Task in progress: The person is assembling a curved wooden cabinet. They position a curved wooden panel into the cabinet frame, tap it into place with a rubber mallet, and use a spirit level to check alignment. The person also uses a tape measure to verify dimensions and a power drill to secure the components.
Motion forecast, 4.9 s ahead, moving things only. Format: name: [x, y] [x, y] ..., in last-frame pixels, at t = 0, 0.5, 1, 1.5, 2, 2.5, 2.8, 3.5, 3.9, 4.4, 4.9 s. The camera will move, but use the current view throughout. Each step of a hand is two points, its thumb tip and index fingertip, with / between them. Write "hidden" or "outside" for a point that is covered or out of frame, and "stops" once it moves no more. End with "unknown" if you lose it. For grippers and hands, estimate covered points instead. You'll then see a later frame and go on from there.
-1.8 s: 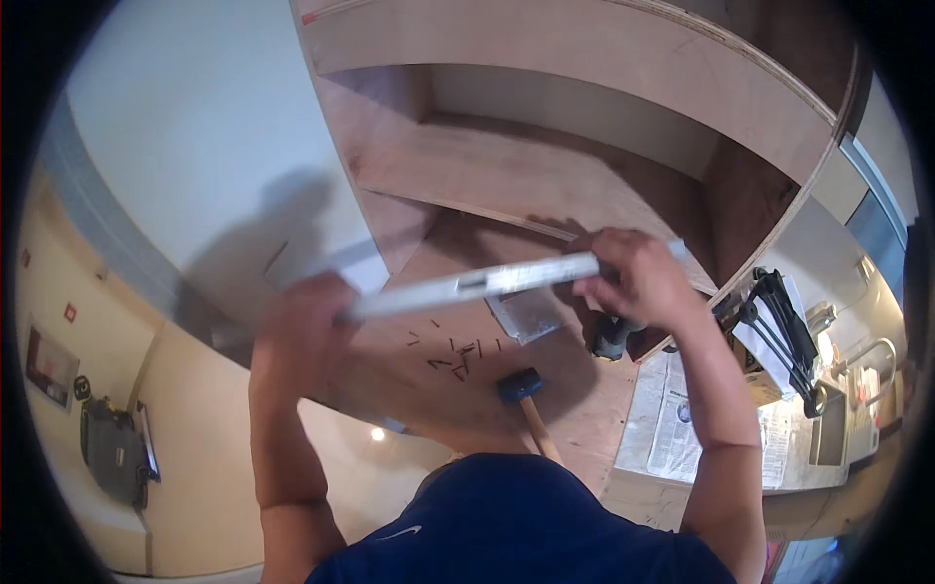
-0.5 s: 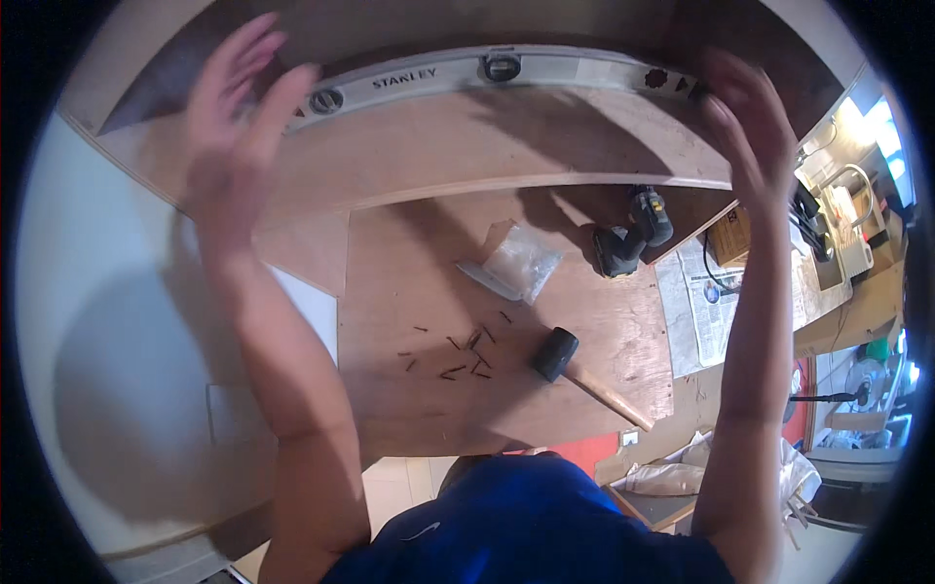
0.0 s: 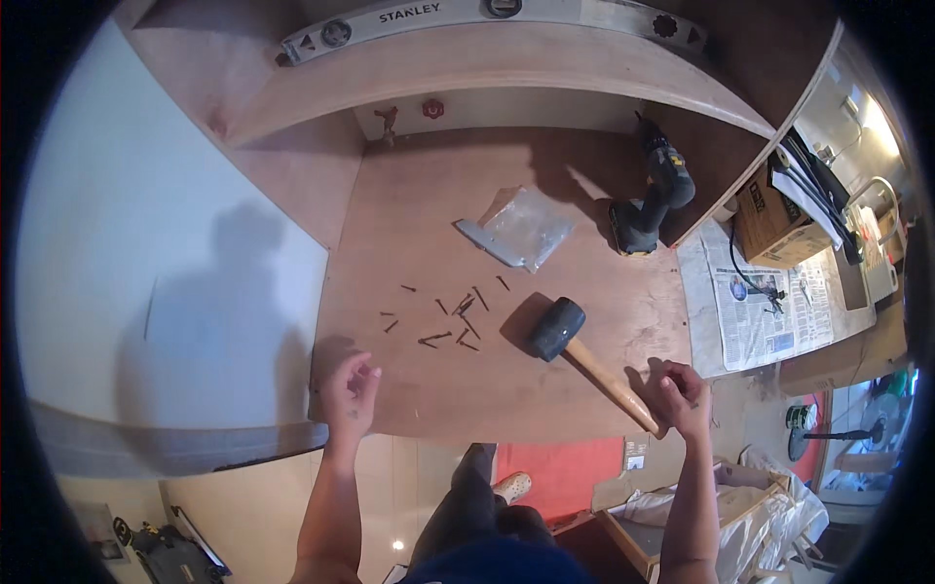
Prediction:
rubber mallet with wooden handle: [584, 361] [584, 361] [584, 361] [584, 361] [580, 358] [390, 216] [362, 173] [355, 157] [364, 154] stops
left hand: [378, 372]/[369, 358] [377, 388]/[363, 377] [377, 387]/[365, 376] [376, 387]/[364, 377] [384, 378]/[369, 367] [263, 147]/[288, 153] [261, 127]/[281, 139] [257, 129]/[274, 144] stops
right hand: [666, 379]/[667, 369] [670, 380]/[672, 374] [671, 383]/[673, 377] [672, 385]/[674, 379] [614, 397]/[622, 368] [411, 236]/[408, 237] [345, 121]/[341, 129] [343, 91]/[339, 99] [352, 77]/[349, 85] [356, 76]/[354, 83] [349, 81]/[347, 88]

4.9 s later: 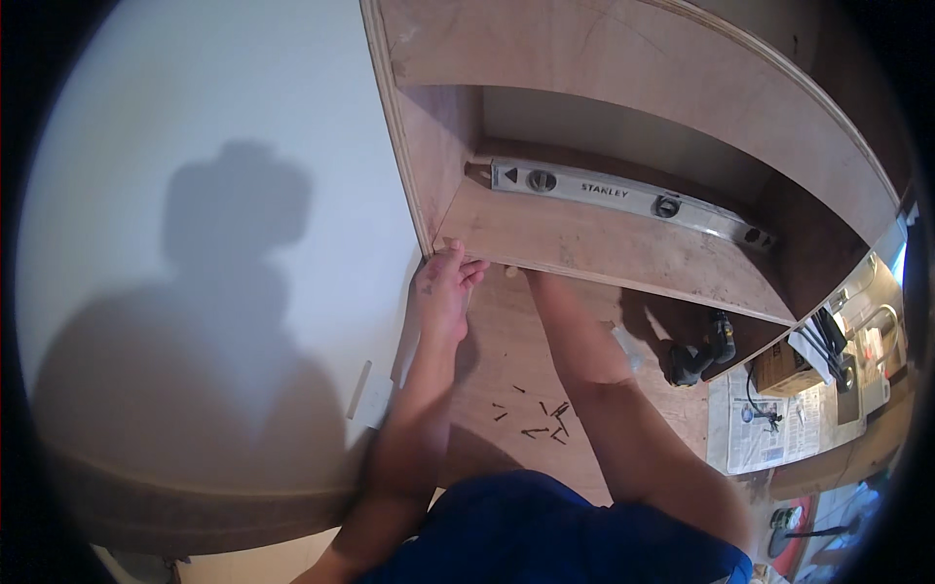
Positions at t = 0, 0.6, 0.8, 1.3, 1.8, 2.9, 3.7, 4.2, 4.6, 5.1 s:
rubber mallet with wooden handle: [511, 272] [503, 294] [532, 317] [591, 444] [630, 461] [622, 461] [520, 282] [514, 282] [519, 283] [549, 336]
left hand: [456, 244]/[462, 258] [453, 244]/[458, 249] [442, 242]/[453, 249] [456, 273]/[468, 269] [455, 352]/[450, 349] [462, 365]/[459, 360] [466, 240]/[467, 244] [469, 241]/[467, 255] [469, 240]/[467, 251] [455, 246]/[457, 251]
right hand: [512, 205]/[506, 209] [505, 249]/[501, 252] [527, 317]/[525, 314] [592, 474]/[598, 448] [630, 493]/[629, 472] [632, 498]/[634, 474] [513, 232]/[508, 237] [519, 214]/[512, 219] [522, 215]/[514, 221] [556, 359]/[550, 349]

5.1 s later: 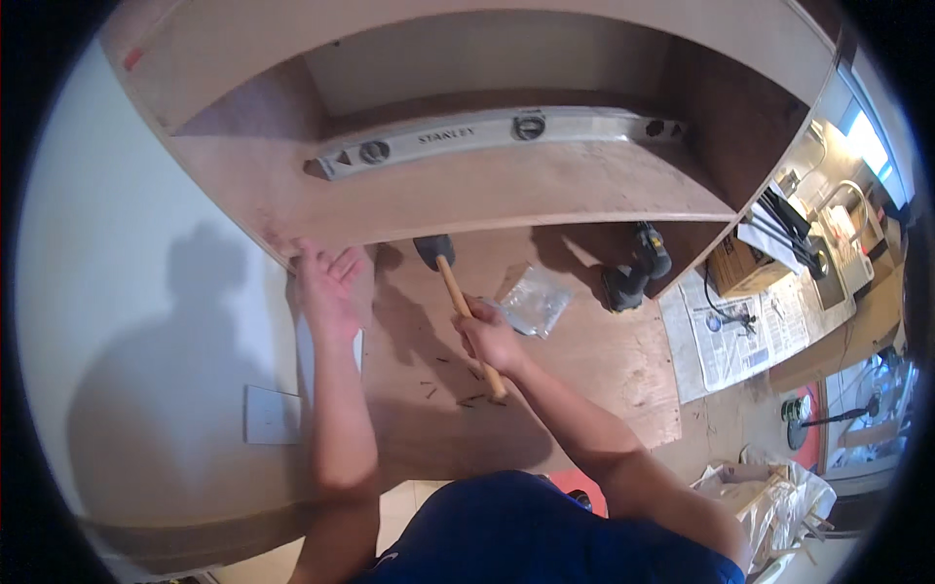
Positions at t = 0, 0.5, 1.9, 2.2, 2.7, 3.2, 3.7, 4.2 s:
rubber mallet with wooden handle: [454, 295] [608, 398] [624, 400] stops
left hand: [305, 242]/[321, 243] [352, 275]/[349, 264] [442, 140]/[438, 134] [443, 147]/[439, 128] [387, 129]/[359, 90] [405, 397]/[388, 380] [409, 415]/[391, 402] [399, 415]/[382, 406]
right hand: [457, 320]/[451, 310] [606, 432]/[605, 402] [618, 438]/[625, 408] [618, 437]/[624, 408] [619, 437]/[623, 408] [620, 436]/[625, 406] [619, 434]/[622, 406] [622, 427]/[623, 402]

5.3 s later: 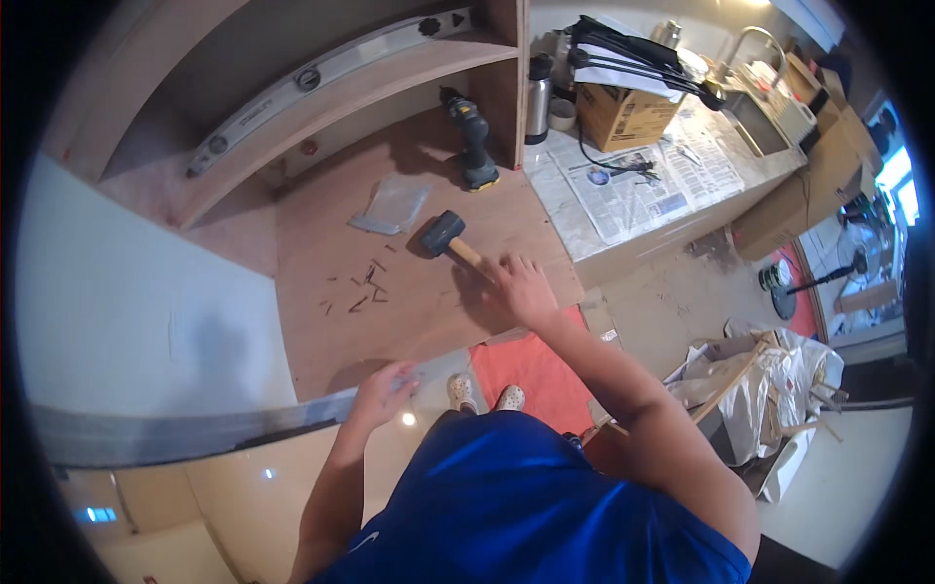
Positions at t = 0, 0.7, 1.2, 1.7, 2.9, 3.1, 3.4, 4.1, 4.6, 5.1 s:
rubber mallet with wooden handle: [463, 251] [482, 264] stops
black and yellow cordless drill: [472, 142] [472, 142] [484, 135] [384, 156] stops
black tape measure with green blade: hidden [578, 411] [570, 370] [655, 365] [603, 327] [727, 386] [790, 389] [624, 221] [608, 227] [594, 224]
left hand: [416, 384]/[411, 365] [496, 313]/[505, 291] [513, 156]/[485, 152] [403, 155]/[389, 157] [436, 231]/[444, 229] [401, 164]/[402, 162] [470, 171]/[467, 171] [522, 170]/[508, 178] stops
right hand: [503, 299]/[504, 271] [560, 425]/[565, 401] [570, 367]/[575, 343] [671, 357]/[652, 339] [594, 368]/[604, 287] [713, 429]/[741, 374] [767, 409]/[812, 371] [602, 210]/[635, 162] [595, 214]/[627, 168] [588, 215]/[620, 169]

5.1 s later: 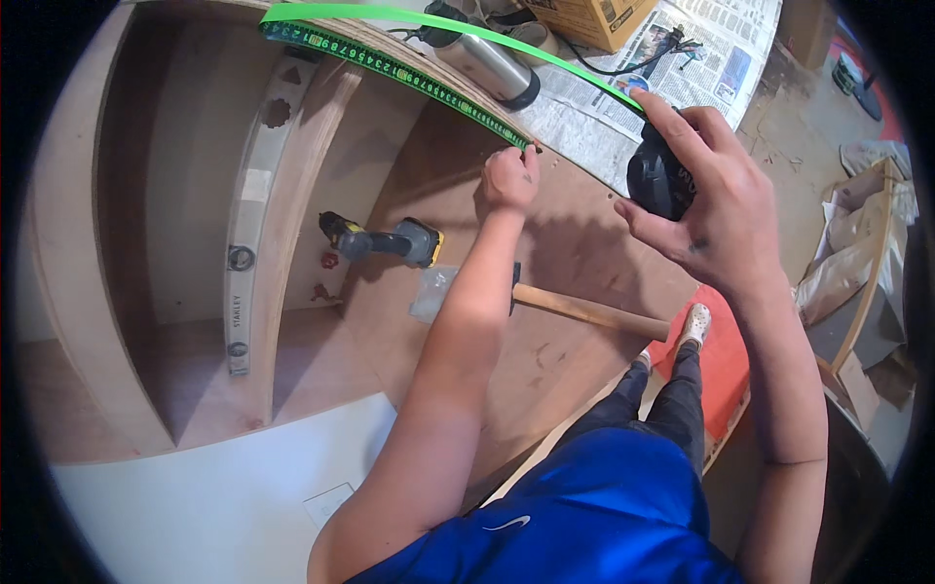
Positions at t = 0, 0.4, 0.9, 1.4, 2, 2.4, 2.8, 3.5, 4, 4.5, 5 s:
black tape measure with green blade: [660, 175] [648, 185] [647, 182] [634, 158] [692, 150] [490, 320] [453, 330] [437, 334] [441, 339] stops
left hand: [532, 147]/[522, 162] [531, 149]/[523, 165] [531, 149]/[523, 167] [532, 148]/[526, 167] [457, 233]/[457, 239] [389, 396]/[393, 398] [383, 379]/[390, 384] stops
right hand: [644, 204]/[643, 97] [638, 215]/[638, 107] [640, 214]/[637, 109] [634, 185]/[624, 80] [655, 227]/[617, 85] [456, 400]/[390, 354] [414, 404]/[367, 362] [400, 405]/[352, 365] stops

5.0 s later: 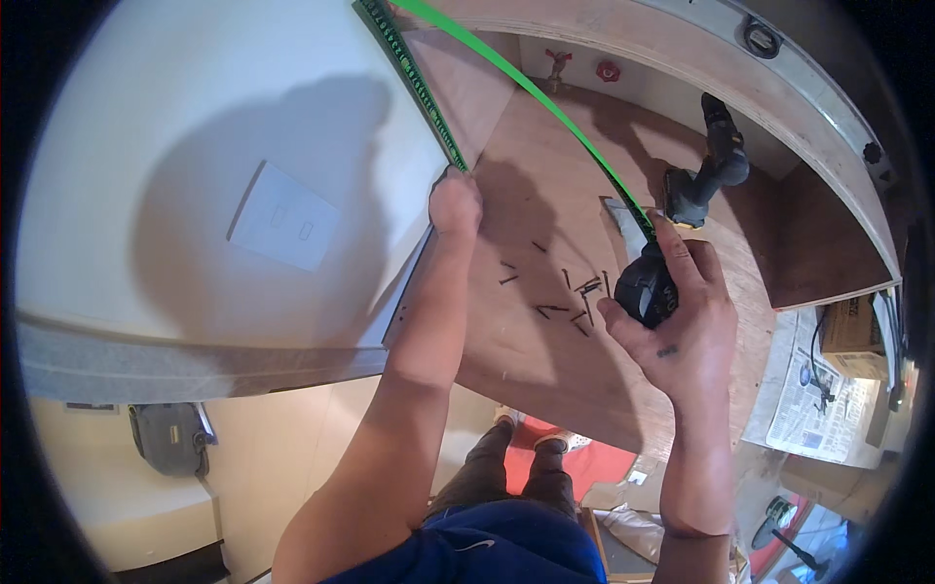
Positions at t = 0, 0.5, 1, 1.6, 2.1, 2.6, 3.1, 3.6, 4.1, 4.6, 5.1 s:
black tape measure with green blade: [646, 289] [650, 291] [646, 288] [649, 284] [650, 283] [641, 286] [632, 285] [581, 277] [776, 513] [778, 475] [786, 467]
left hand: [467, 176]/[459, 183] [467, 176]/[459, 184] [469, 180]/[458, 186] [468, 180]/[457, 185] [464, 181]/[456, 185] [464, 179]/[456, 185] [469, 183]/[462, 185] [462, 179]/[455, 182] [723, 297]/[712, 289] [756, 299]/[750, 289] [758, 299]/[749, 287]
right hand: [621, 308]/[659, 218] [624, 308]/[667, 220] [625, 309]/[668, 225] [625, 304]/[669, 217] [626, 302]/[669, 218] [625, 309]/[662, 216] [616, 311]/[659, 222] [623, 333]/[678, 256] [768, 517]/[821, 488] [791, 488]/[834, 463] [799, 478]/[836, 451]

